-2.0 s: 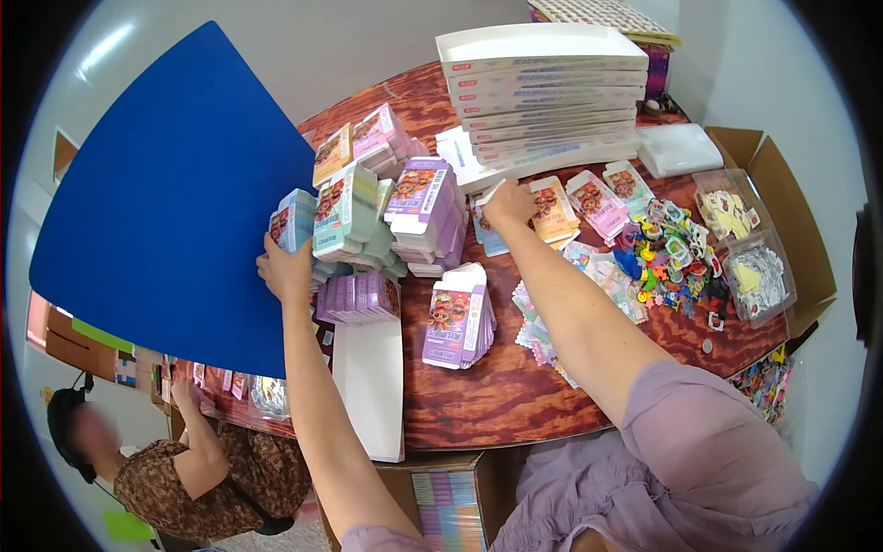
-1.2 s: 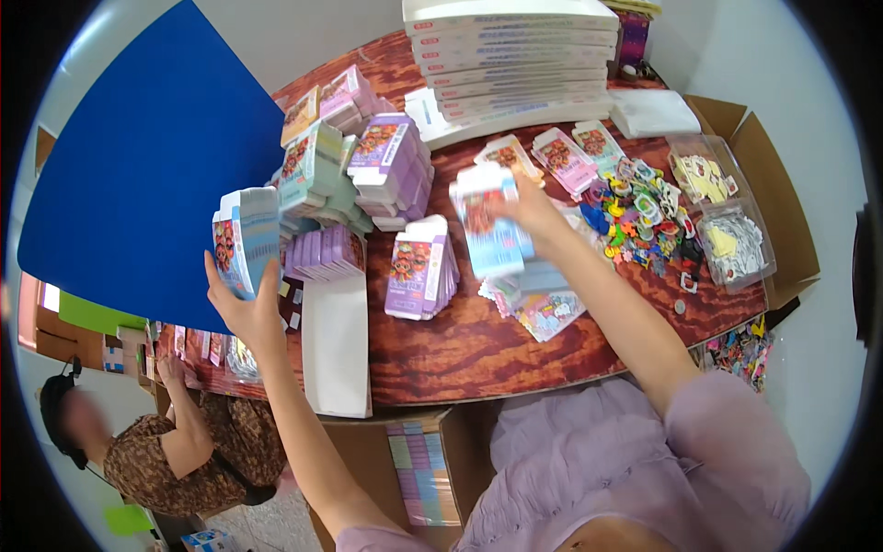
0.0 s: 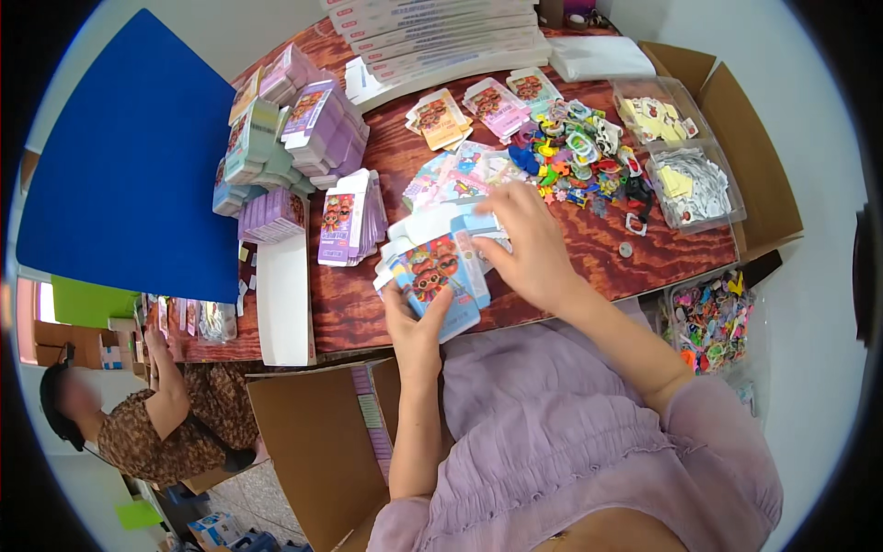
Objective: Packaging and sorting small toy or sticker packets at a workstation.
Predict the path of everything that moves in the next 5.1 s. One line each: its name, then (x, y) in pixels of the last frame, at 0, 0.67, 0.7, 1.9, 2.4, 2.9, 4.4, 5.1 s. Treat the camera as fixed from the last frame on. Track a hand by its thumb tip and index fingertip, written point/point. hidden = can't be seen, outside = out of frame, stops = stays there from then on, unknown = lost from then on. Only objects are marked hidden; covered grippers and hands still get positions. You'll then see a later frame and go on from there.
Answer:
thick stack of flat blue cartons: (435, 273) (438, 246) (438, 247) (467, 265) (438, 309) (416, 324) (471, 202) (456, 206)
left hand: (447, 290)/(417, 267) (465, 277)/(411, 257) (465, 278)/(412, 258) (463, 278)/(444, 253) (418, 323)/(417, 291) (399, 327)/(397, 317) (449, 194)/(428, 188) (435, 201)/(419, 192)
right hand: (475, 247)/(480, 212) (477, 271)/(483, 270) (478, 270)/(482, 268) (531, 316)/(535, 312) (584, 147)/(586, 149) (559, 25)/(561, 25) (477, 216)/(459, 200) (451, 223)/(466, 167)

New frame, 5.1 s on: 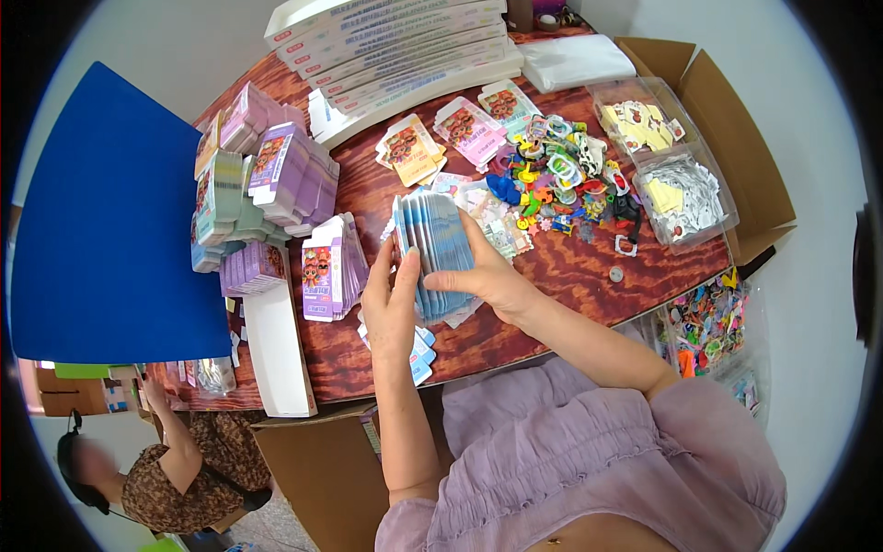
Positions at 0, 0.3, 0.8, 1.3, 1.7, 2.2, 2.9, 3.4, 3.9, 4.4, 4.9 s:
thick stack of flat blue cartons: (433, 254) (426, 256) (392, 190) (359, 175) (358, 166) stops
small pile of flat blue cartons: (418, 351) (418, 351) (418, 351) (418, 351) (418, 351) (387, 316) (398, 326) stops
thin bunch of flat blue cartons: hidden (384, 243) (338, 248) (376, 333) (389, 334) (386, 318) hidden hidden hidden hidden hidden
blue cartoon toy box: hidden hidden hidden hidden hidden hidden (413, 330) (498, 341) (501, 336) (518, 328) (523, 347)
left hand: (411, 253)/(394, 238) (395, 258)/(381, 243) (352, 279)/(340, 257) (402, 344)/(362, 327) (422, 339)/(364, 336) (417, 336)/(360, 316) (442, 341)/(388, 321) (507, 369)/(501, 328) (516, 344)/(512, 317) (496, 345)/(477, 316) (503, 348)/(474, 309)
right hand: (429, 279)/(439, 209) (435, 276)/(436, 214) (385, 190)/(374, 177) (351, 171)/(369, 158) (381, 200)/(384, 181) (440, 370)/(425, 344) (429, 335)/(420, 315) (508, 334)/(510, 327) (526, 308)/(516, 296) (528, 307)/(527, 294) (526, 325)/(517, 316)

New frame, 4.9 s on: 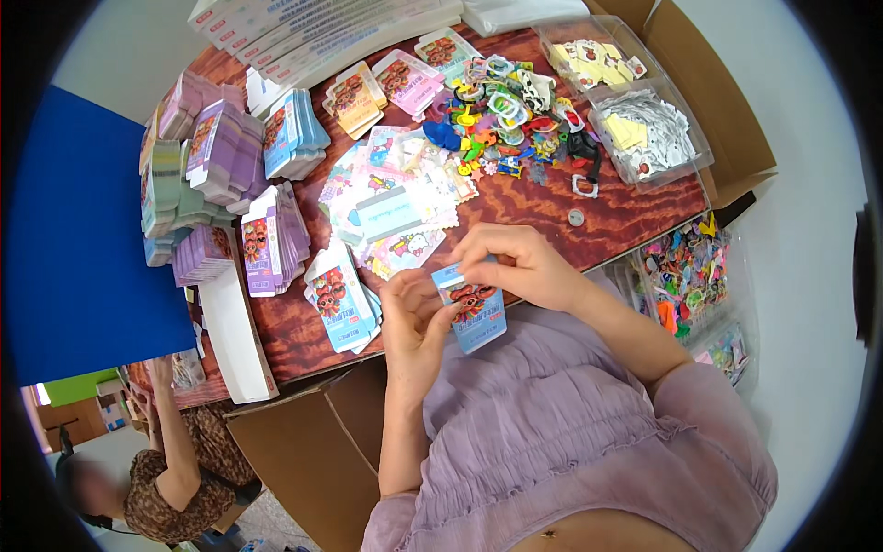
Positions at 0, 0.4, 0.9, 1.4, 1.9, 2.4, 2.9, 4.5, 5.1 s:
blue cartoon toy box: (472, 305) (487, 311) (479, 309) (475, 315) (476, 306) (488, 341) (494, 348) (494, 345) (474, 310)
left hand: (452, 307)/(415, 267) (467, 313)/(432, 263) (456, 312)/(435, 275) (457, 312)/(432, 267) (456, 306)/(448, 271) (478, 315)/(470, 297) (489, 337)/(482, 323) (471, 349)/(480, 311) (450, 311)/(442, 284)
right hand: (471, 279)/(459, 270) (472, 266)/(473, 263) (477, 272)/(466, 266) (485, 275)/(488, 272) (490, 270)/(481, 260) (485, 319)/(477, 298) (502, 329)/(492, 317) (506, 322)/(495, 312) (496, 305)/(497, 266)

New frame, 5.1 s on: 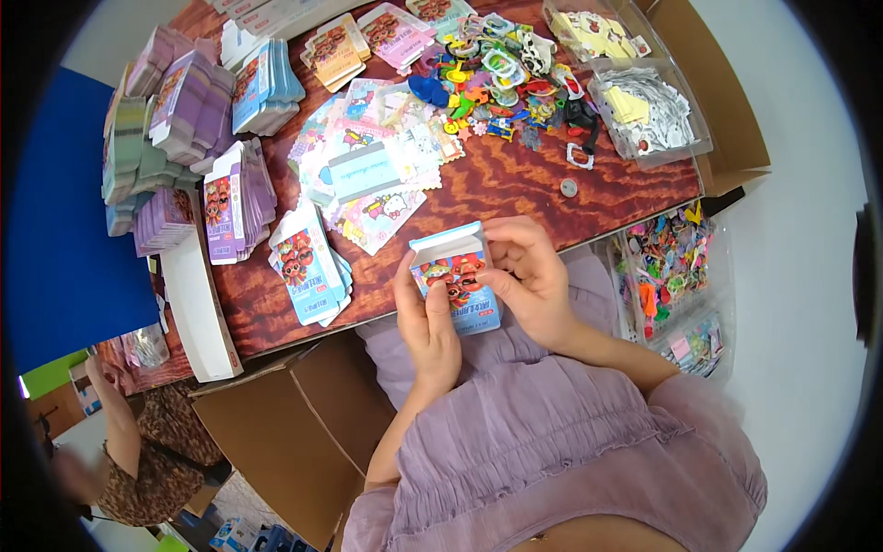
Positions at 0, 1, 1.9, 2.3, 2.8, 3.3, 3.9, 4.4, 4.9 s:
blue cartoon toy box: (457, 282) (475, 286) (464, 295) (465, 292) (378, 233) (396, 227) (415, 244) (408, 235) (413, 231)
greenish patterned card: hidden hidden hidden (439, 144) (429, 138) (443, 137) (439, 208) hidden hidden
left hand: (429, 281)/(421, 251) (459, 293)/(429, 255) (450, 302)/(423, 245) (448, 297)/(439, 253) (424, 264)/(354, 212) (407, 263)/(359, 217) (429, 269)/(387, 219) (420, 271)/(372, 225) (422, 269)/(375, 222)
right hand: (482, 277)/(486, 233) (467, 248)/(466, 240) (475, 255)/(462, 251) (482, 266)/(466, 257) (431, 175)/(414, 145) (441, 128)/(447, 128) (442, 204)/(427, 190) (512, 50)/(512, 43) (458, 158)/(467, 140)

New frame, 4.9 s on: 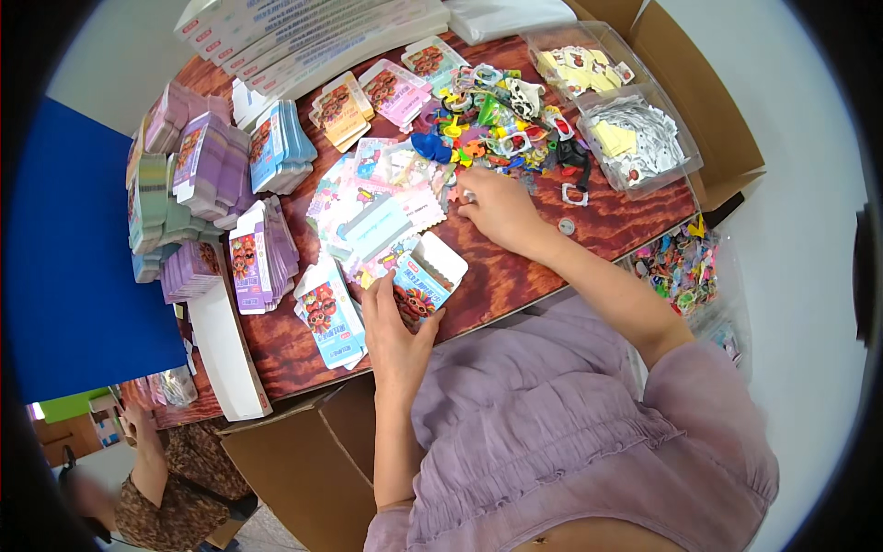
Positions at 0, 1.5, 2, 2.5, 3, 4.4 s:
blue cartoon toy box: (425, 280) (508, 274) (516, 261) (505, 263) (513, 254) (455, 291)
left hand: (436, 314)/(390, 273) (472, 308)/(449, 257) (483, 302)/(456, 248) (476, 305)/(447, 253) (487, 301)/(454, 249) (474, 299)/(422, 270)
right hand: (463, 207)/(469, 190) (668, 149)/(670, 151) (654, 155)/(660, 153) (628, 178)/(635, 173) (626, 158)/(626, 145) (473, 271)/(462, 256)

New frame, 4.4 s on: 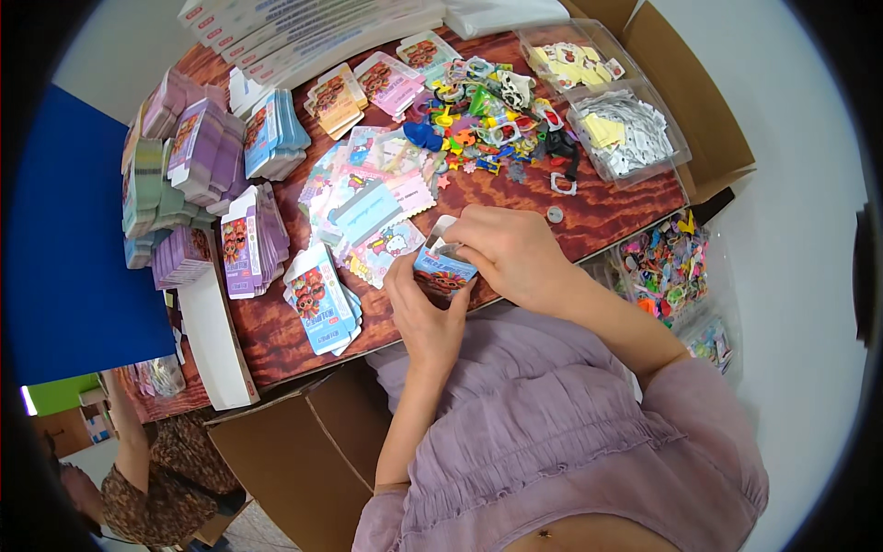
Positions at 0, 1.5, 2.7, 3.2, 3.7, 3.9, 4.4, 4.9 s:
blue cartoon toy box: (444, 265) (478, 292) (312, 334) (257, 336) (265, 338) stops
blue cartoon toy box: hidden hidden hidden (320, 307) (407, 311) (424, 299) (438, 299) (445, 290)
left hand: (464, 285)/(413, 254) (465, 306)/(433, 263) (296, 333)/(281, 306) (296, 331)/(261, 310) (427, 327)/(415, 284) (424, 313)/(425, 273) (427, 306)/(437, 279) (427, 307)/(406, 267)
right hand: (463, 252)/(452, 236) (476, 268)/(471, 263) (429, 277)/(422, 266) (317, 290)/(305, 279) (405, 299)/(402, 285) (429, 280)/(407, 250) (446, 271)/(434, 268) (453, 262)/(439, 244)

